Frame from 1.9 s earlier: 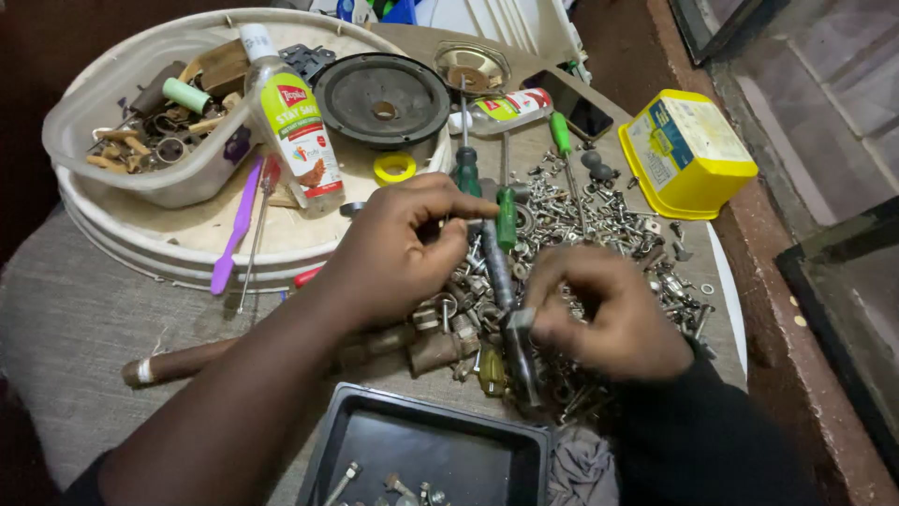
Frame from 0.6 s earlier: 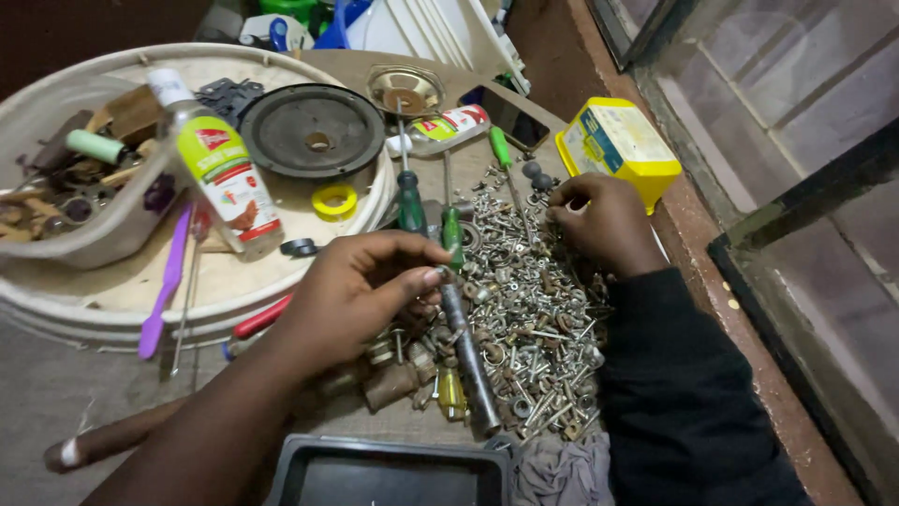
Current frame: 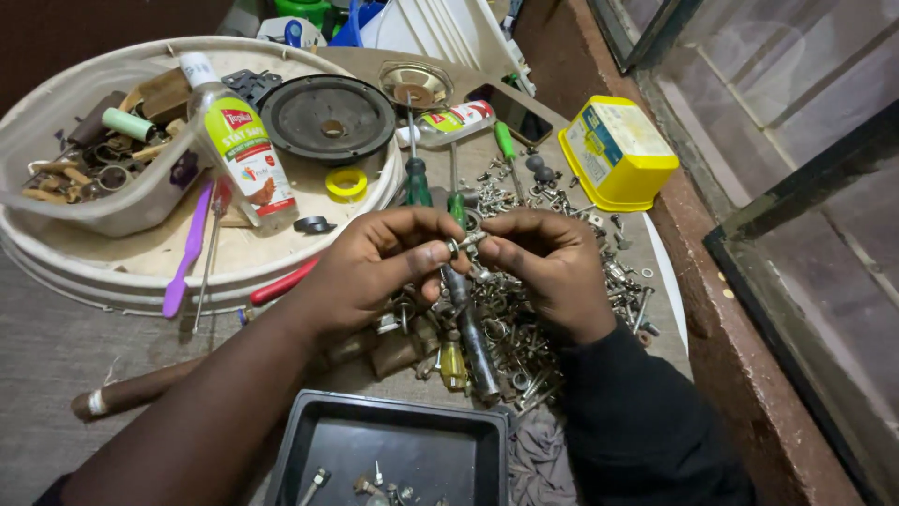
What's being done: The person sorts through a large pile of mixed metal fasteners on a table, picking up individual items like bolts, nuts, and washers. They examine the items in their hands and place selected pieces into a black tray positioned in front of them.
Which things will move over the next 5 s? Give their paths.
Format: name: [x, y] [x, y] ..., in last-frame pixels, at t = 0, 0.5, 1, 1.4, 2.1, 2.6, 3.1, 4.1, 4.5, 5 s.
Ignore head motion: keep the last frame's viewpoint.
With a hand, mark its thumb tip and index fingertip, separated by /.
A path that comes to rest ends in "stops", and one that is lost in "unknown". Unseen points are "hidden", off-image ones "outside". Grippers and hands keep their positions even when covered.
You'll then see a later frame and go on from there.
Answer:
silver bolt: [466, 243] [466, 241] [463, 248] [456, 239] [446, 243] [450, 248] [443, 238] [462, 251] stops
small metal washer: [483, 236] [482, 236] [478, 244] [448, 293] [387, 390] [385, 393] [442, 295] [480, 248] stops
right hand: [486, 242]/[491, 221] [484, 245]/[491, 220] [489, 233]/[469, 249] [501, 218]/[464, 249] [447, 395]/[421, 420] [401, 400]/[384, 382] [447, 298]/[442, 295] [488, 246]/[478, 260] [481, 254]/[472, 240] [481, 258]/[475, 239]

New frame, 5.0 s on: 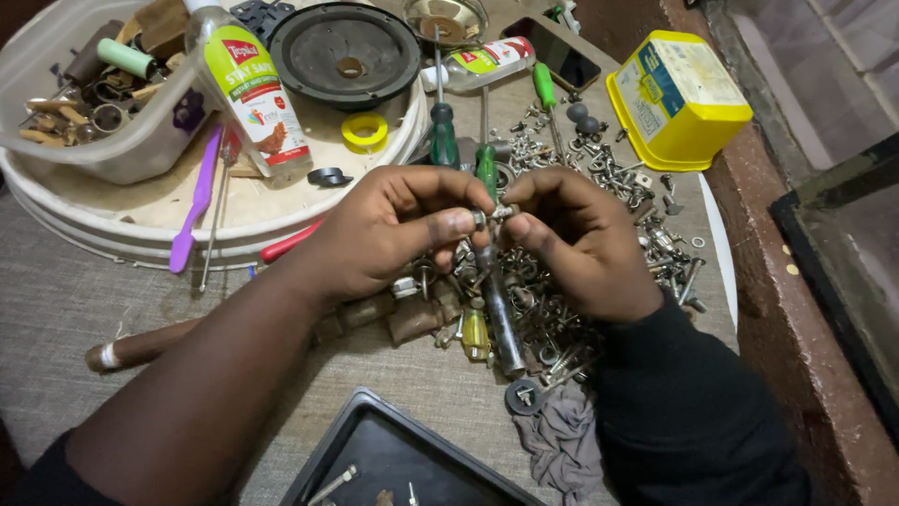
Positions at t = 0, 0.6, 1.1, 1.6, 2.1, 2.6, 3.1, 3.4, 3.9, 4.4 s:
silver bolt: [493, 216] [494, 220] [494, 221] [496, 230] [495, 230] [493, 237] [488, 223] [491, 231] [492, 225] [490, 236]
small metal washer: [510, 212] [511, 213] [511, 213] hidden hidden hidden [506, 216] [506, 217] [505, 220] [502, 231]
left hand: [474, 218]/[490, 210] [475, 225]/[492, 215] [476, 228]/[491, 217] [481, 234]/[499, 228] [477, 236]/[494, 228] [479, 241]/[496, 234] [468, 228]/[482, 219] [473, 235]/[492, 226] [472, 229]/[491, 221] [477, 241]/[494, 232]
right hand: [514, 222]/[508, 199] [519, 221]/[515, 204] [540, 208]/[510, 200] [534, 205]/[504, 248] [527, 211]/[536, 265] [523, 215]/[525, 255] [522, 225]/[513, 207] [526, 229]/[501, 228] [514, 233]/[513, 215] [522, 217]/[517, 267]

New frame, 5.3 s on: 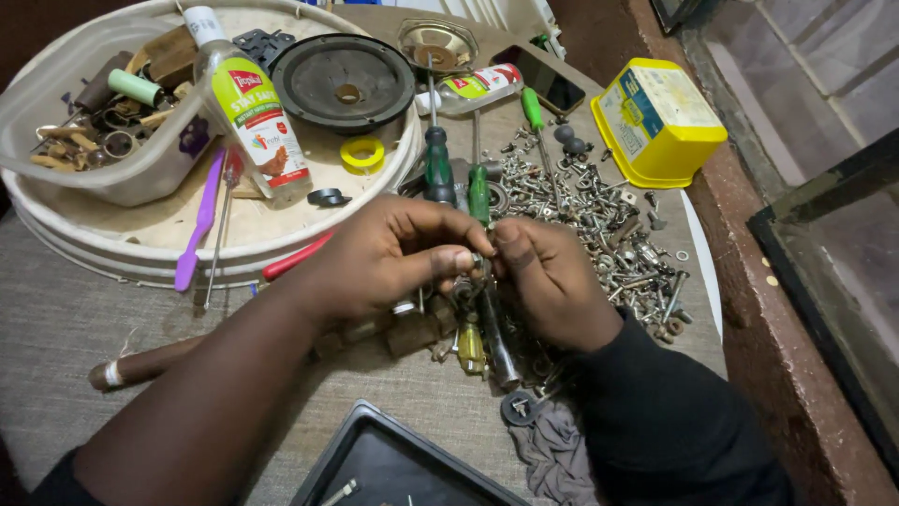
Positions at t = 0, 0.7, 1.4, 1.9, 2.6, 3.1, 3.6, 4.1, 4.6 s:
right hand: [503, 230]/[514, 274] [510, 251]/[502, 234] [504, 247]/[497, 249] [509, 239]/[488, 234] [509, 234]/[489, 263] [511, 242]/[493, 274] [513, 239]/[494, 276] [507, 247]/[494, 273] [513, 239]/[476, 267]

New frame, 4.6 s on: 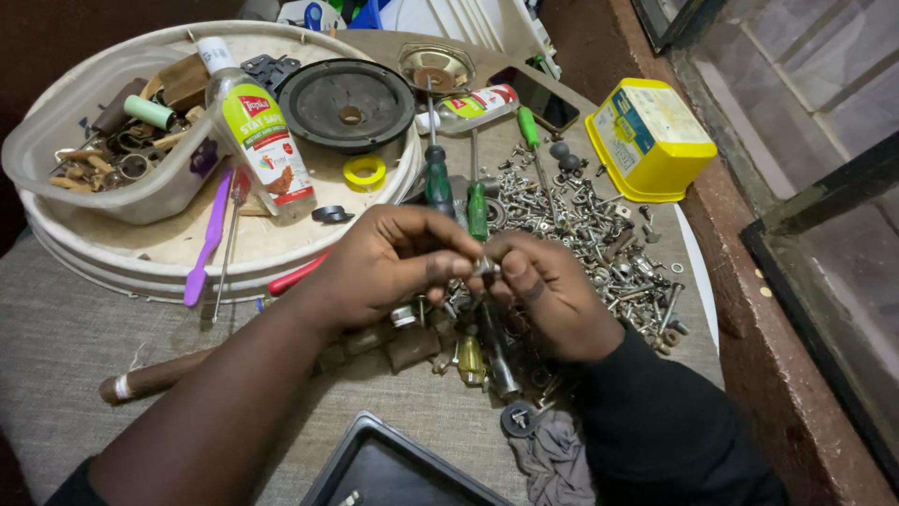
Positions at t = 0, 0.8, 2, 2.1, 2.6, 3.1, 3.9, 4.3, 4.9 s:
right hand: [511, 249]/[477, 276] [496, 268]/[486, 243] [497, 275]/[490, 252] [509, 253]/[488, 276] [504, 255]/[488, 272] [509, 251]/[492, 274] [504, 251]/[488, 267] [505, 256]/[496, 285] [491, 270]/[485, 256]

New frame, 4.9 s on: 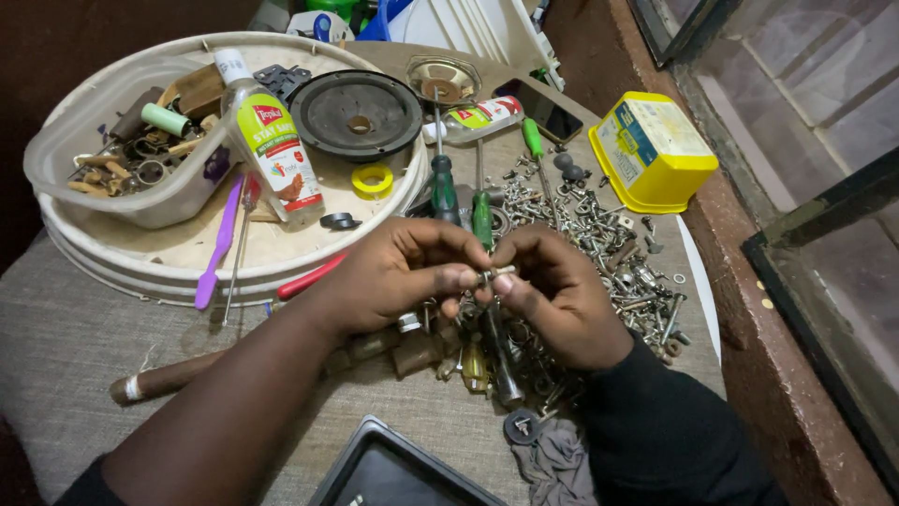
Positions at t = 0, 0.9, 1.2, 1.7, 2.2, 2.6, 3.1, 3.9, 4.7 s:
silver bolt: [496, 274] [496, 282] [499, 274] [498, 280] [490, 284] [491, 258] [489, 250] [500, 252] [498, 252]
left hand: [475, 278]/[490, 261] [479, 282]/[494, 266] [477, 283]/[491, 267] [479, 283]/[494, 267] [479, 282]/[493, 269] [476, 261]/[481, 238] [482, 248]/[488, 236] stops
right hand: [496, 279]/[490, 265] [497, 279]/[489, 281] [501, 279]/[495, 267] [498, 285]/[491, 274] [500, 271]/[490, 284] [511, 243]/[496, 272] [505, 245]/[488, 272] [501, 255]/[501, 239] [518, 244]/[502, 251]

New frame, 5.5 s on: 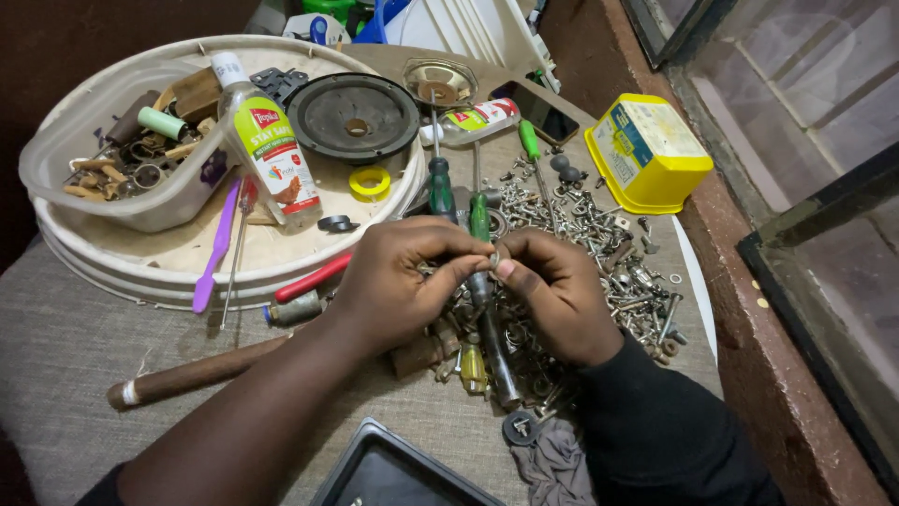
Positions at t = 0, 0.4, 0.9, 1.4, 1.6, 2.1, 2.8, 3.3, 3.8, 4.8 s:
black plastic tray: [393, 475] [393, 475] [393, 475] [393, 475] [393, 475] [393, 475] [393, 475] outside [389, 472] [393, 453]
silver bolt: [496, 260] [491, 236] [483, 248] [481, 257] [489, 257] [500, 234] [495, 252] [512, 238] [507, 242] [494, 282]
left hand: [483, 256]/[496, 247] [463, 233]/[475, 223] [465, 241]/[475, 219] [468, 242]/[481, 229] [475, 245]/[488, 229] [479, 262]/[493, 253] [482, 250]/[483, 278] [428, 490]/[466, 458] [388, 379]/[423, 368] [452, 292]/[448, 282]
right hand: [499, 260]/[495, 272] [509, 243]/[495, 236] [495, 263]/[496, 245] [481, 277]/[487, 229] [489, 276]/[496, 233] [499, 255]/[513, 191] [492, 269]/[507, 230] [503, 254]/[520, 217] [498, 259]/[512, 219] [487, 307]/[488, 249]

